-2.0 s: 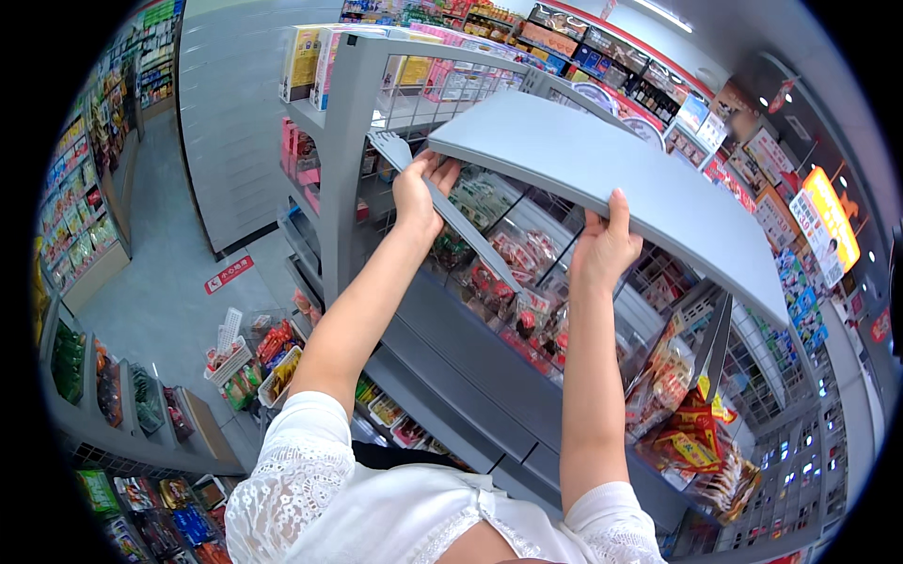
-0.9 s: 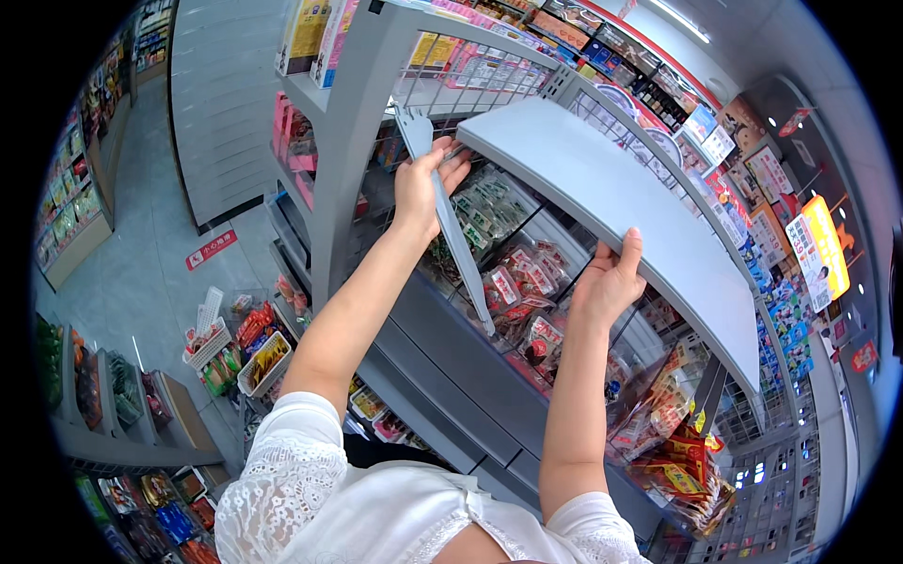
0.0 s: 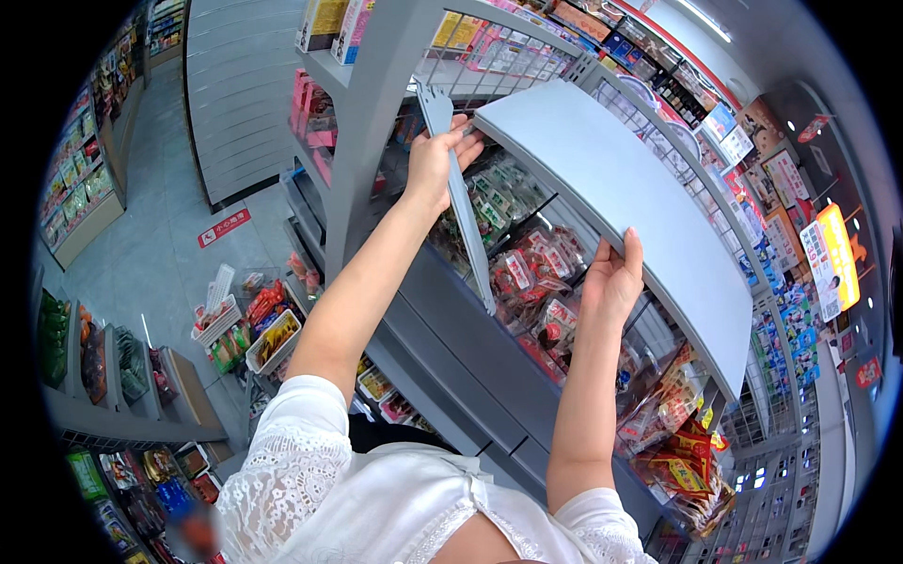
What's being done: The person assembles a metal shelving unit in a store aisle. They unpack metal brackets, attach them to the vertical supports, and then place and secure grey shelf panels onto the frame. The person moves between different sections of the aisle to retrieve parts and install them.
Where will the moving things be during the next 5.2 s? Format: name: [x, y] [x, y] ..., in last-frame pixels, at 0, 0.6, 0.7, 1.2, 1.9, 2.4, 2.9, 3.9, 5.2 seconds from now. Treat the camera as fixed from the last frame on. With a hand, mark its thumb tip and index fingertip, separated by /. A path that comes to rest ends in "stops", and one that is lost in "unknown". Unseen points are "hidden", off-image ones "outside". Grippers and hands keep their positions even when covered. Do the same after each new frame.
grey shelf panel: [628, 204] [619, 224] [612, 236] [604, 237] [611, 236] [610, 241] [610, 245] [612, 241] [604, 241]
grey metal shelf bracket: [460, 200] [425, 187] [434, 192] [425, 187] [416, 182] [408, 179] [405, 180] [410, 195] [402, 191]
grey metal shelf bracket: [460, 200] [425, 187] [434, 192] [425, 187] [416, 182] [408, 179] [405, 180] [410, 195] [402, 191]
left hand: [458, 132]/[466, 118] [429, 113]/[439, 108] [435, 114]/[447, 109] [429, 110]/[441, 107] [425, 104]/[434, 102] [418, 100]/[429, 100] [415, 100]/[427, 100] [438, 111]/[437, 119] [437, 105]/[433, 114]
right hand: [635, 234]/[631, 233] [717, 351]/[714, 339] [708, 354]/[705, 345] [695, 365]/[690, 349] [716, 402]/[716, 376] [714, 437]/[721, 403] [708, 433]/[715, 409] [704, 423]/[712, 407] [706, 416]/[706, 401]

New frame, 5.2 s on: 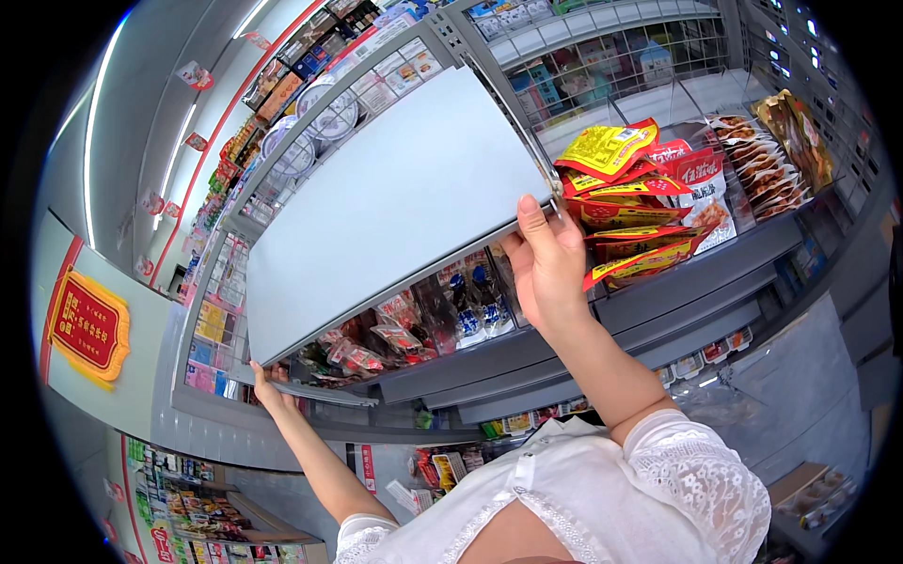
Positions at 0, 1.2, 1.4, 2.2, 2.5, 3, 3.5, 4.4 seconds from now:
grey shelf panel: [392, 211] [384, 222] [378, 227] [354, 249] [349, 244] [368, 223] stops
grey metal shelf bracket: [308, 391] [315, 390] [315, 391] [319, 381] [316, 381] [321, 442] [451, 441] [530, 424]
grey metal shelf bracket: [308, 391] [315, 390] [315, 391] [319, 381] [316, 381] [321, 442] [451, 441] [530, 424]
grey metal shelf bracket: [519, 124] [519, 124] [519, 124] [519, 124] [519, 124] [519, 124] [506, 105] [527, 27]
left hand: [251, 361]/[261, 357] [254, 363]/[264, 356] [255, 364]/[264, 357] [272, 366]/[274, 357] [266, 367]/[272, 357] [280, 431]/[293, 419] [418, 413]/[438, 407] [505, 392]/[512, 386]
right hand: [528, 202]/[520, 184] [528, 222]/[522, 204] [530, 226]/[524, 209] [387, 276]/[380, 289] [389, 278]/[382, 294] [413, 365]/[399, 346] [513, 129]/[529, 145] [533, 25]/[543, 47]

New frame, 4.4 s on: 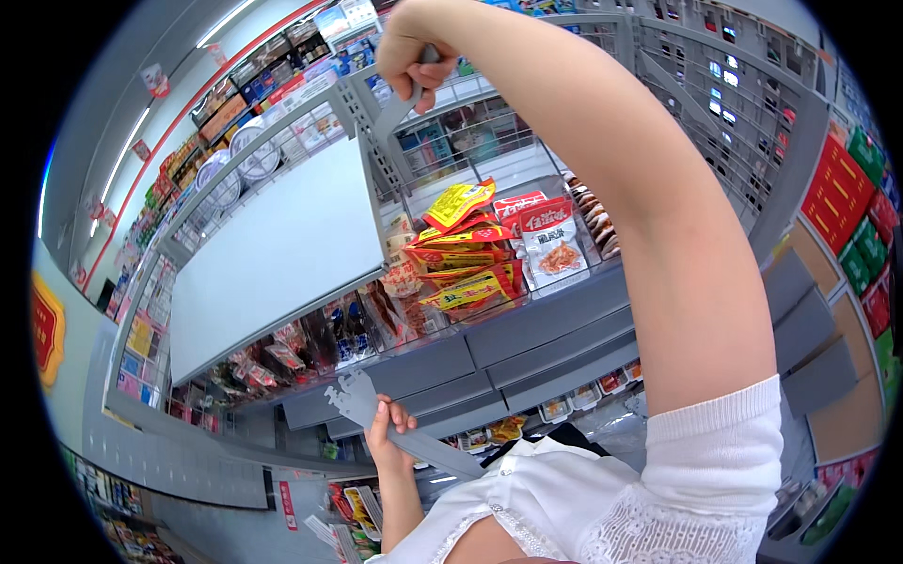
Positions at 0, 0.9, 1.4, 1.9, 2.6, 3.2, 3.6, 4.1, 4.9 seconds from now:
grey metal shelf bracket: [402, 434] [433, 451] [451, 456] [450, 444] [414, 457] [439, 421] [504, 419] [589, 405] [670, 390]
grey metal shelf bracket: [402, 434] [433, 451] [451, 456] [453, 442] [415, 455] [439, 421] [504, 419] [589, 405] [673, 391]
grey metal shelf bracket: [402, 102] [671, 75] [678, 82] [674, 78] [680, 68] [725, 263] [712, 404] hidden hidden
left hand: [379, 405]/[386, 401] [412, 429]/[413, 422] [429, 441]/[441, 432] [436, 425]/[445, 417] [403, 441]/[410, 430] [422, 416]/[457, 404] [495, 438]/[528, 446] [585, 418]/[593, 432] [678, 402]/[670, 408]
right hand: [408, 99]/[416, 117] [685, 104]/[688, 103] [697, 107]/[689, 88] [699, 103]/[697, 89] [707, 62]/[713, 64] [774, 163]/[773, 155] [695, 441]/[687, 449] [606, 526]/[601, 522] [660, 471]/[654, 474]

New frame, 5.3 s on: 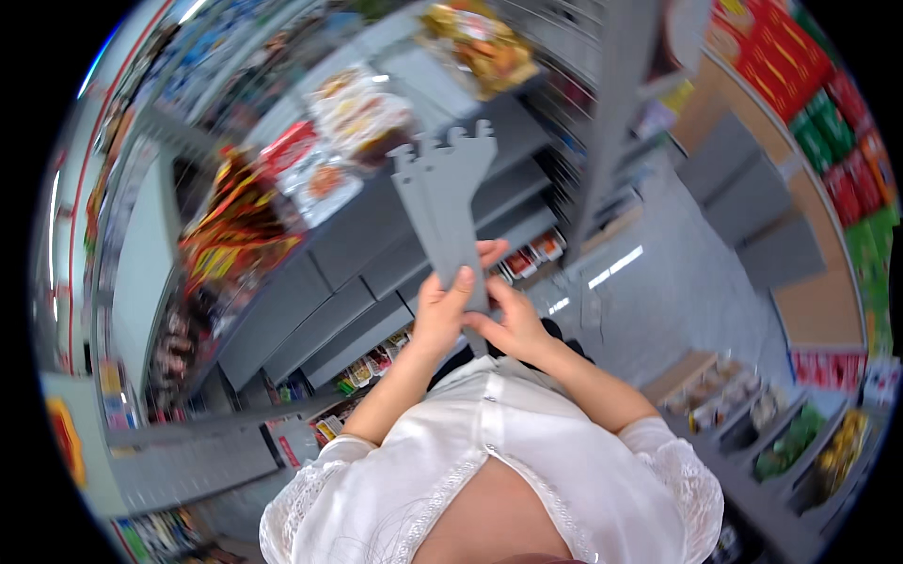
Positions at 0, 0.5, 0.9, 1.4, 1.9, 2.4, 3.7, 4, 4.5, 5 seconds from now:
grey metal shelf bracket: [454, 247] [340, 292] [317, 331] [310, 352] [316, 331] [312, 335] [283, 321] [241, 315] [148, 278] [166, 215]
grey metal shelf bracket: [463, 247] [355, 81] outside outside outside outside outside outside outside outside
left hand: [468, 269]/[486, 247] [355, 308]/[387, 287] [338, 344]/[352, 323] [333, 361]/[345, 344] [340, 344]/[354, 326] [340, 350]/[351, 334] [307, 338]/[325, 312] [264, 338]/[288, 305] [143, 260]/[170, 255] [163, 175]/[170, 185]
right hand: [466, 318]/[473, 295] [453, 138]/[482, 103] outside outside outside outside outside outside outside outside

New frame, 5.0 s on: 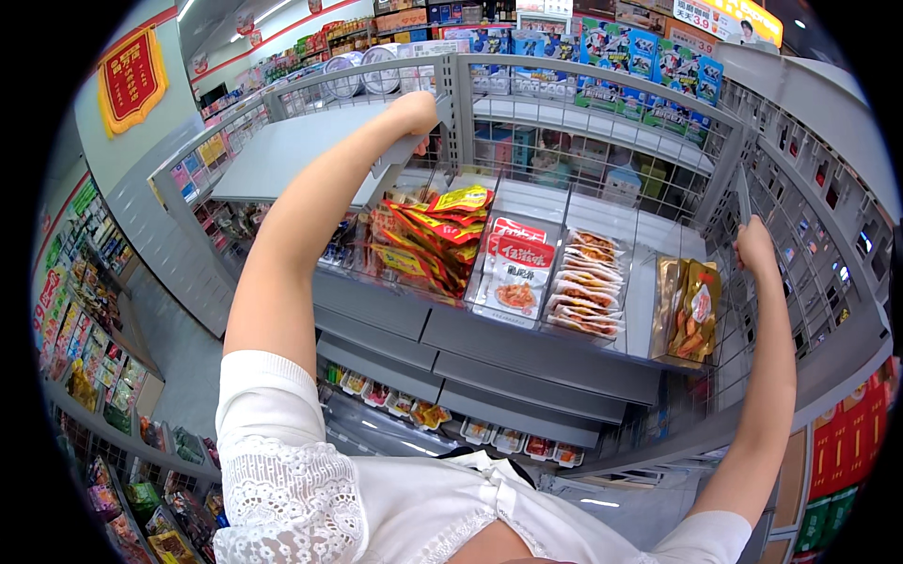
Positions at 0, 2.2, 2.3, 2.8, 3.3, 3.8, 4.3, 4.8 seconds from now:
grey metal shelf bracket: [398, 152] [412, 147] [405, 152] [404, 146] [403, 148] [417, 133] [432, 121] hidden
grey metal shelf bracket: [744, 200] [748, 201] [747, 201] [729, 221] [729, 221] [729, 221] [729, 221] hidden
left hand: [427, 124]/[422, 136] [377, 177]/[385, 166] [346, 196]/[364, 181] [378, 202]/[385, 189] [378, 197]/[384, 177] [393, 184]/[400, 166] [430, 161]/[427, 131] [474, 388]/[495, 382]
right hand: [742, 224]/[743, 230] [749, 233]/[761, 224] [751, 232]/[762, 224] [617, 246]/[607, 213] [562, 290]/[550, 262] [600, 344]/[597, 313] [556, 410]/[561, 390] [501, 497]/[508, 491]

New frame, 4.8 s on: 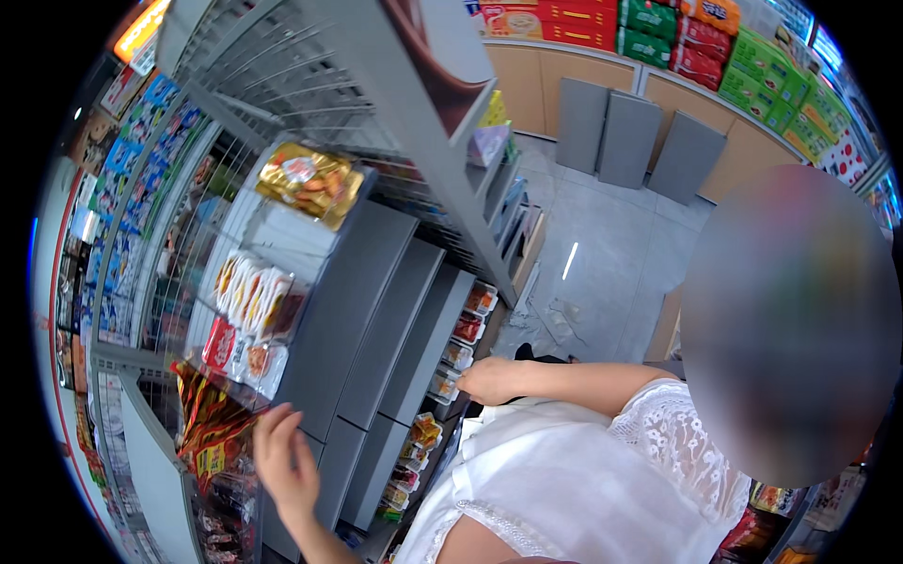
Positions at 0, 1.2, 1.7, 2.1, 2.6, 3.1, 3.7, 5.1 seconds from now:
grey shelf panel: [628, 141] [628, 141] [628, 141] [628, 141] [622, 141] [620, 158] [616, 131] [542, 294]
left hand: [300, 434]/[294, 415] [525, 303]/[527, 310] [539, 261]/[540, 268] [573, 257]/[573, 261] [645, 260]/[647, 268] [680, 268]/[684, 277] [651, 235]/[654, 241] [668, 291]/[678, 319]
right hand: [474, 397]/[471, 388] [650, 256]/[646, 253] [657, 184]/[654, 183] [658, 149]/[656, 152] [633, 116]/[629, 112] [631, 132]/[627, 131] [617, 97]/[609, 99] [561, 104]/[542, 91]

